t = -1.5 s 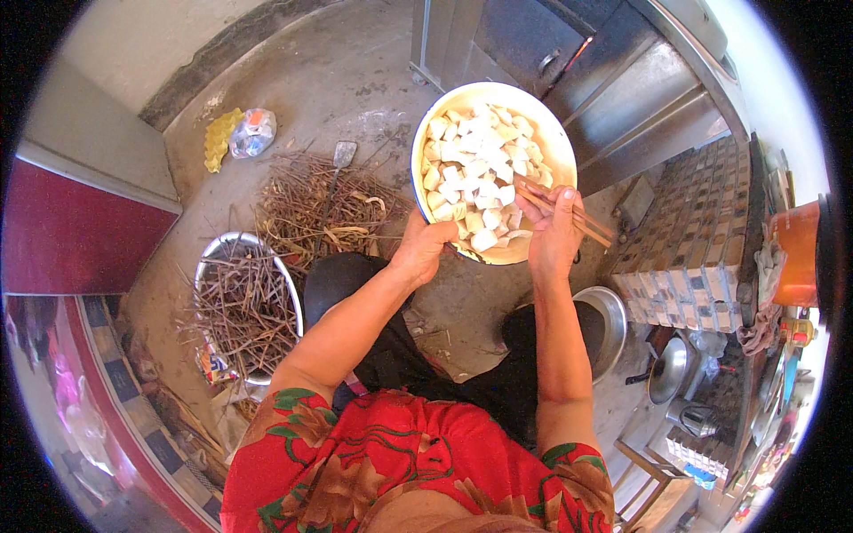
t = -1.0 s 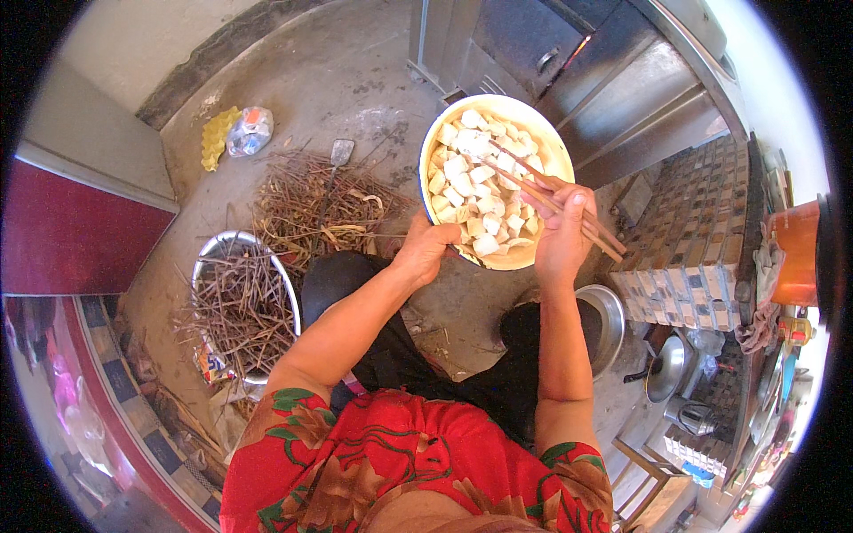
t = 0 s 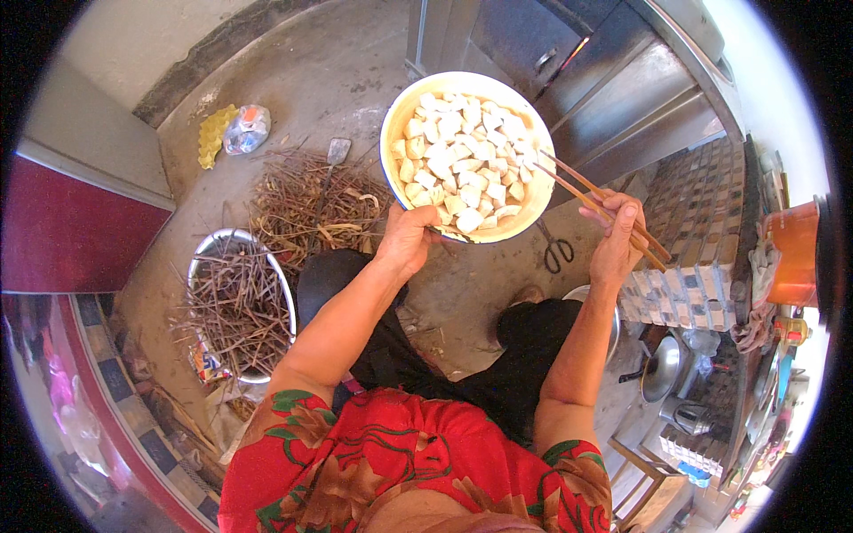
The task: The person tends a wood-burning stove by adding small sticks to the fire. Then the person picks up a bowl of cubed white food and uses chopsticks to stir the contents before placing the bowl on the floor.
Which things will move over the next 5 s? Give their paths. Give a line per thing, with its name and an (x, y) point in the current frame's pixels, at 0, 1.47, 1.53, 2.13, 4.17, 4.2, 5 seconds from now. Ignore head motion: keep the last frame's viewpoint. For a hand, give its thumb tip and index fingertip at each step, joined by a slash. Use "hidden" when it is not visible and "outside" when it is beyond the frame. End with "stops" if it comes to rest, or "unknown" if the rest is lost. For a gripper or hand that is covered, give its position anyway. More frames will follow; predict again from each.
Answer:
yellow enamel bowl of white food cubes: (467, 157) (482, 168) (482, 168) (470, 153) (470, 151) (471, 153) (469, 146)
pair of wooden chopsticks: (602, 209) (527, 213) (525, 215) (570, 224) (549, 226) (551, 228) (567, 206)
right hand: (630, 205)/(606, 203) (548, 206)/(529, 214) (531, 207)/(514, 215) (606, 223)/(585, 225) (527, 216)/(530, 210) (530, 213)/(533, 208) (616, 216)/(586, 202)

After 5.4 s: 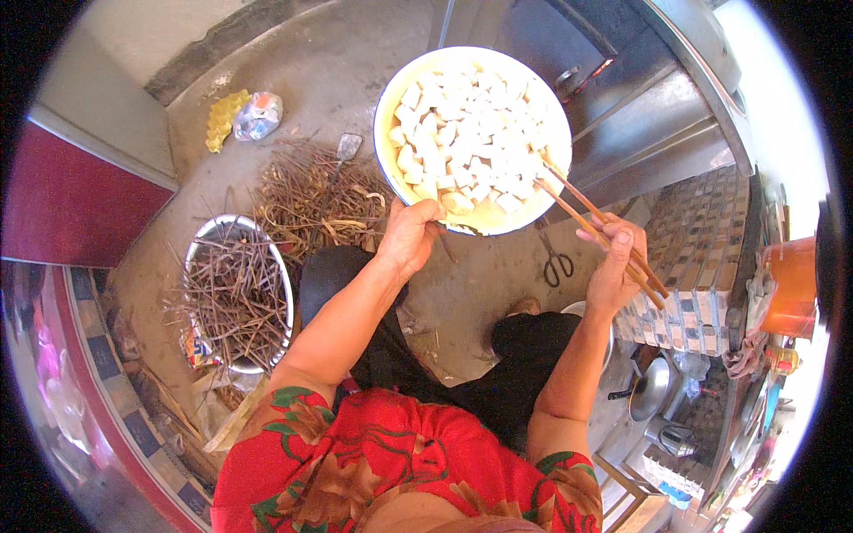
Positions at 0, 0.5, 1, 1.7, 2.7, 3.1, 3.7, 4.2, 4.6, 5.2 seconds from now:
yellow enamel bowl of white food cubes: (472, 140) (481, 149) (492, 165) (490, 166) (488, 160) (505, 189) (497, 179) (507, 194) (497, 188) (490, 176)
pair of wooden chopsticks: (602, 228) (572, 222) (570, 219) (551, 221) (600, 215) (569, 214) (588, 220) (582, 205) (567, 212) (521, 225)
left hand: (442, 213)/(436, 175) (445, 221)/(438, 182) (452, 228)/(450, 188) (451, 227)/(449, 188) (445, 225)/(442, 186) (458, 238)/(461, 202) (452, 232)/(445, 200) (457, 238)/(462, 210) (453, 237)/(456, 205) (454, 231)/(458, 197)
right hand: (628, 233)/(608, 226) (593, 211)/(572, 214) (594, 209)/(572, 210) (578, 225)/(557, 221) (619, 213)/(603, 206) (579, 202)/(563, 199) (613, 218)/(594, 215) (595, 200)/(581, 198) (584, 203)/(569, 203) (522, 225)/(511, 223)

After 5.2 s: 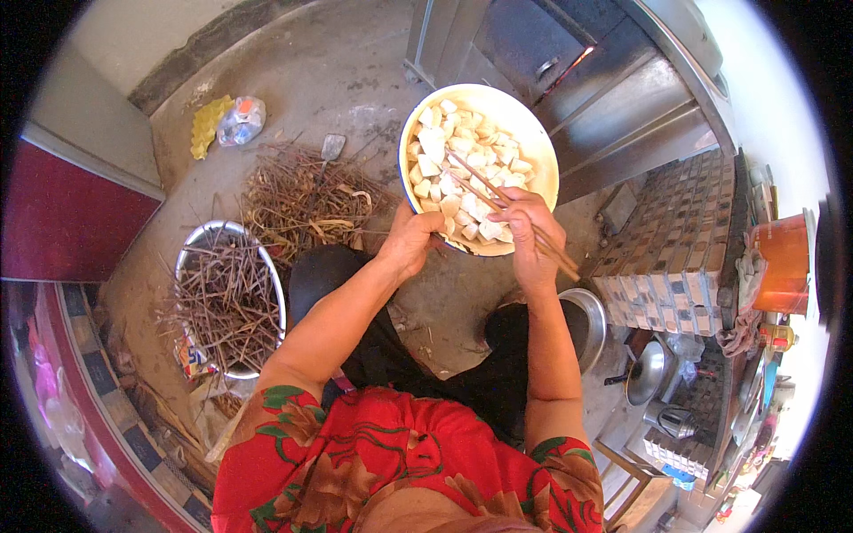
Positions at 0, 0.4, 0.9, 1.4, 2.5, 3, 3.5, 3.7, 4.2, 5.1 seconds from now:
yellow enamel bowl of white food cubes: (478, 169) (471, 161) (469, 155) (470, 156) (448, 137) (489, 179) (495, 183) (492, 185) (484, 170) (481, 164)
pair of wooden chopsticks: (512, 215) (530, 209) (496, 235) (507, 223) (553, 215) (553, 208) (526, 196) (530, 200) (566, 210) (601, 213)
left hand: (445, 224)/(447, 192) (438, 217)/(437, 186) (438, 216)/(432, 182) (438, 216)/(436, 183) (426, 207)/(422, 175) (450, 227)/(450, 199) (456, 230)/(453, 200) (454, 231)/(454, 200) (448, 224)/(444, 190) (445, 221)/(439, 186)
right hand: (513, 215)/(502, 213) (537, 206)/(525, 207) (489, 239)/(491, 234) (510, 223)/(502, 222) (569, 203)/(552, 204) (574, 197)/(556, 198) (546, 192)/(524, 199) (541, 190)/(524, 201) (596, 207)/(573, 212) (628, 211)/(610, 209)

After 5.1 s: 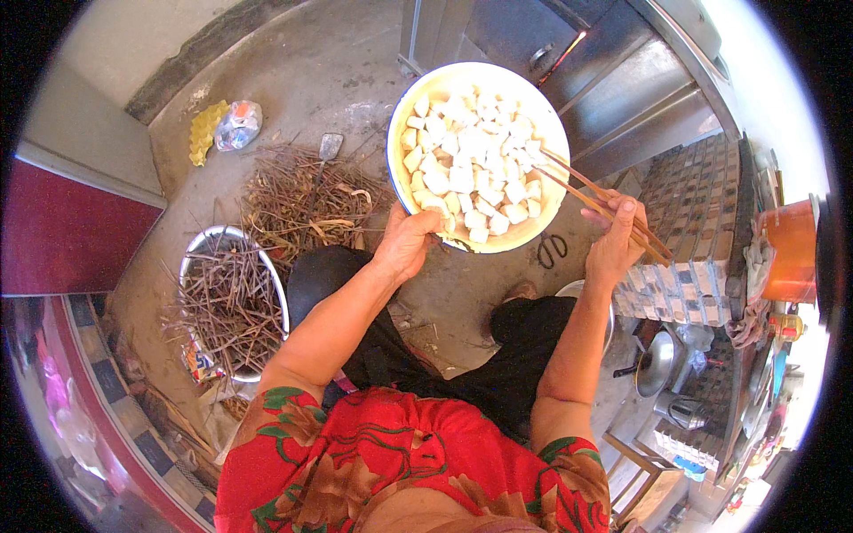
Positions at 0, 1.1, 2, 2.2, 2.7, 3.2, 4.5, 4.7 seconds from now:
yellow enamel bowl of white food cubes: (477, 157) (470, 157) (463, 144) (464, 147) (487, 173) (486, 169) (464, 155) (467, 158)
pair of wooden chopsticks: (604, 204) (530, 202) (576, 222) (574, 216) (564, 205) (578, 207) (581, 242) (568, 240)
left hand: (443, 218)/(436, 182) (434, 216)/(432, 182) (423, 218)/(418, 180) (427, 220)/(422, 181) (442, 233)/(441, 193) (441, 231)/(440, 190) (430, 207)/(433, 175) (431, 208)/(434, 176)
right hand: (632, 201)/(613, 200) (538, 216)/(527, 212) (591, 217)/(577, 215) (587, 205)/(568, 211) (579, 193)/(560, 196) (602, 200)/(582, 202) (626, 236)/(602, 240) (595, 232)/(576, 237)

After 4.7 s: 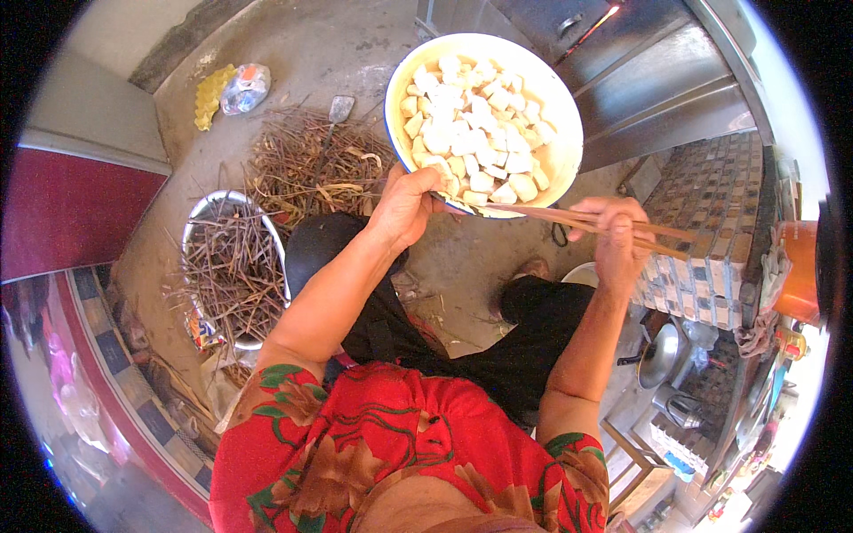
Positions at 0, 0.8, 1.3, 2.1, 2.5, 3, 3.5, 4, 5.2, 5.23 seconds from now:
yellow enamel bowl of white food cubes: (484, 125) (495, 131) (491, 129) (491, 129) (487, 125) (487, 124) (475, 109) (482, 114) (490, 116) (490, 116)
pair of wooden chopsticks: (589, 223) (533, 205) (573, 193) (583, 202) (555, 220) (608, 212) (619, 213) (583, 199) (629, 208) (633, 210)
left hand: (442, 176)/(448, 142) (445, 184)/(452, 150) (442, 181)/(450, 148) (441, 180)/(449, 149) (439, 180)/(446, 146) (438, 179)/(443, 145) (436, 181)/(428, 144) (441, 189)/(434, 143) stops
right hand: (620, 218)/(598, 220) (528, 199)/(522, 197) (602, 186)/(586, 185) (589, 192)/(579, 188) (554, 220)/(548, 214) (652, 221)/(629, 207) (654, 212)/(635, 204) (606, 188)/(587, 185) (667, 217)/(643, 209) (672, 219)/(649, 210)

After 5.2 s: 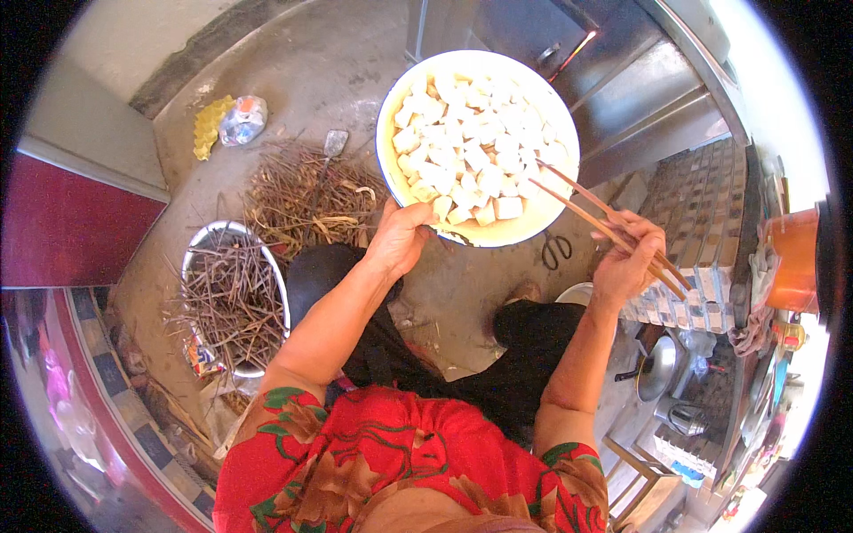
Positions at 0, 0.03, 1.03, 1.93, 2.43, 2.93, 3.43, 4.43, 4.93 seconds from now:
yellow enamel bowl of white food cubes: (477, 148) (477, 147) (473, 145) (463, 139) (465, 138) (468, 146) (482, 151) (474, 138) (470, 132)
pair of wooden chopsticks: (610, 225) (614, 227) (595, 221) (600, 229) (572, 217) (563, 218) (570, 211) (576, 199) (572, 180)
left hand: (434, 215)/(431, 176) (433, 213)/(430, 175) (431, 213)/(427, 175) (430, 207)/(421, 171) (430, 211)/(424, 170) (430, 212)/(428, 177) (454, 205)/(458, 175) (441, 203)/(448, 171) (441, 197)/(447, 168)
right hand: (647, 230)/(624, 225) (652, 231)/(630, 225) (631, 213)/(611, 215) (634, 221)/(612, 222) (604, 209)/(585, 210) (584, 207)/(568, 200) (549, 205)/(549, 189) (573, 309)/(578, 307) (579, 304)/(587, 307)

